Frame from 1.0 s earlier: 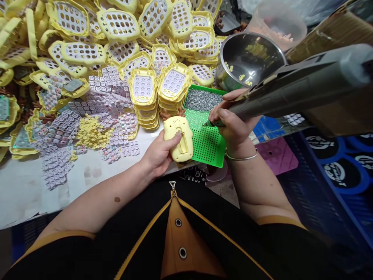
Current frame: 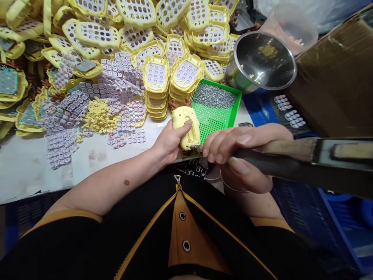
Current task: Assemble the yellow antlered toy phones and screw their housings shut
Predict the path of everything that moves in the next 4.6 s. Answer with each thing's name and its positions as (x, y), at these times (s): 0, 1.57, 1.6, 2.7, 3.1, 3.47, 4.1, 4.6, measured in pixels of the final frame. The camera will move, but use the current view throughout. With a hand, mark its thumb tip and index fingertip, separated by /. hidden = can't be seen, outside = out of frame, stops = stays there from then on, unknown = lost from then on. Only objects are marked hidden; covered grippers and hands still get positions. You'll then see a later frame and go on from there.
yellow antlered toy phone: (186, 128) (149, 136) (148, 138) (116, 140) (68, 182) (9, 268) hidden hidden
antlered yellow housing with circuit board: (9, 82) (9, 82) (9, 82) (9, 82) (9, 82) (9, 82) (8, 89) (96, 152)
left hand: (194, 120)/(189, 114) (153, 130)/(156, 119) (152, 134)/(155, 121) (100, 148)/(113, 135) (34, 198)/(61, 166) outside (23, 100)/outside (94, 165)/(81, 134)
right hand: (227, 163)/(240, 149) (266, 182)/(242, 151) (250, 179)/(232, 151) (120, 158)/(121, 144) (98, 190)/(93, 169) (98, 178)/(111, 170) (102, 170)/(110, 170) (93, 144)/(105, 136)

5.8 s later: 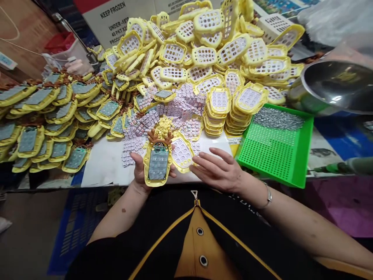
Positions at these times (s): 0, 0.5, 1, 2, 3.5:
antlered yellow housing with circuit board: (158, 163) (162, 165) (167, 151) (175, 155) (188, 147)
yellow front shell with keypad: (181, 151) (186, 154) (179, 145) (176, 160) (191, 150)
left hand: (131, 153)/(169, 148) (135, 157)/(175, 159) (166, 151)/(168, 137) (179, 152)/(179, 144) (186, 155)/(185, 145)
right hand: (195, 174)/(189, 170) (196, 150)/(173, 155) (179, 163)/(170, 146) (178, 167)/(177, 160) (195, 148)/(186, 145)

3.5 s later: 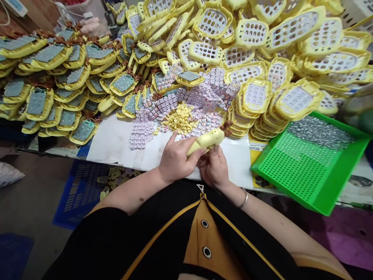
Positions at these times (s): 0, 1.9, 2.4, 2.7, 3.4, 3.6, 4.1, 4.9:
antlered yellow housing with circuit board: (205, 142) (264, 156) (285, 162) (282, 159) (289, 160) (291, 161) (293, 162) (289, 162)
left hand: (203, 150)/(203, 139) (276, 152)/(278, 145) (307, 159)/(301, 152) (303, 156)/(295, 149) (309, 160)/(302, 152) (316, 163)/(306, 153) (322, 165)/(309, 154) (314, 163)/(305, 154)

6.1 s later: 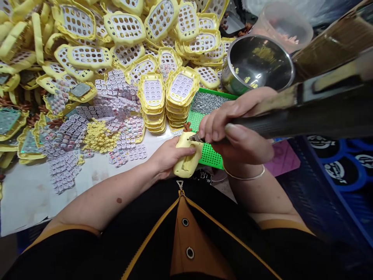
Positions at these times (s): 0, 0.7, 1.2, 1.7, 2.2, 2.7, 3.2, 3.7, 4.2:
electric screwdriver: hidden (319, 120) (312, 110) (323, 129) (322, 186) (311, 184) (316, 117) (301, 101) (285, 207)
antlered yellow housing with circuit board: (188, 154) (184, 144) stops
left hand: (199, 150)/(198, 142) (191, 136)/(190, 127) (193, 142)/(188, 128) (191, 139)/(185, 127) (192, 140)/(181, 124) (193, 141)/(185, 129) (191, 141)/(183, 129) (189, 139)/(183, 128) (189, 140)/(181, 126)
right hand: (225, 133)/(239, 121) (250, 127)/(260, 118) (227, 123)/(235, 111) (242, 134)/(252, 123) (260, 188)/(275, 177) (228, 192)/(243, 187) (238, 123)/(242, 110) (225, 119)/(228, 109) (255, 217)/(263, 207)

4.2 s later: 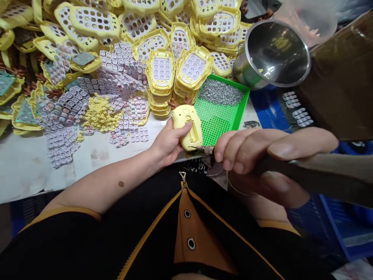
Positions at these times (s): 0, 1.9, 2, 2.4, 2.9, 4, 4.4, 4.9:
antlered yellow housing with circuit board: (188, 128) (47, 179) (51, 199) (49, 219) (47, 191) hidden hidden hidden
yellow front shell with keypad: hidden (45, 185) (47, 205) (51, 225) (47, 197) hidden hidden hidden
antlered yellow housing with circuit board: (6, 84) (6, 84) (6, 84) (6, 84) (6, 84) (31, 99) (5, 99) (115, 151)
left hand: (194, 123)/(187, 109) (4, 171)/(77, 151) outside/(66, 163) (39, 236)/(76, 191) (23, 202)/(70, 165) (11, 116)/outside (15, 115)/outside (65, 150)/(113, 143)

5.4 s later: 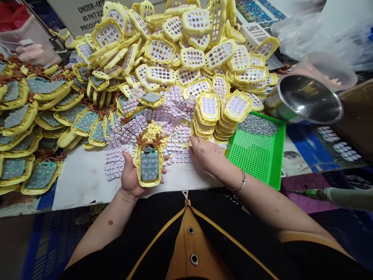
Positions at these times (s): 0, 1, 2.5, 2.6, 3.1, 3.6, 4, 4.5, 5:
antlered yellow housing with circuit board: (150, 164) (133, 170) (148, 171) (152, 171) (165, 160) (161, 156) (161, 156) (166, 140) hidden
yellow front shell with keypad: hidden (174, 137) (174, 149) (178, 153) (180, 148) (180, 148) (182, 146) (183, 142) (181, 141)
left hand: (126, 149)/(160, 153) (123, 159)/(151, 151) (137, 157)/(162, 152) (141, 157)/(166, 153) (152, 151)/(169, 151) (148, 146)/(165, 149) (152, 147)/(166, 149) (168, 131)/(173, 136) unknown
right hand: (194, 145)/(193, 143) (196, 148)/(190, 151) (195, 146)/(185, 138) (193, 137)/(175, 137) (188, 140)/(172, 147) (188, 142)/(173, 144) (190, 138)/(175, 141) (190, 133)/(175, 135) (187, 132)/(177, 132)

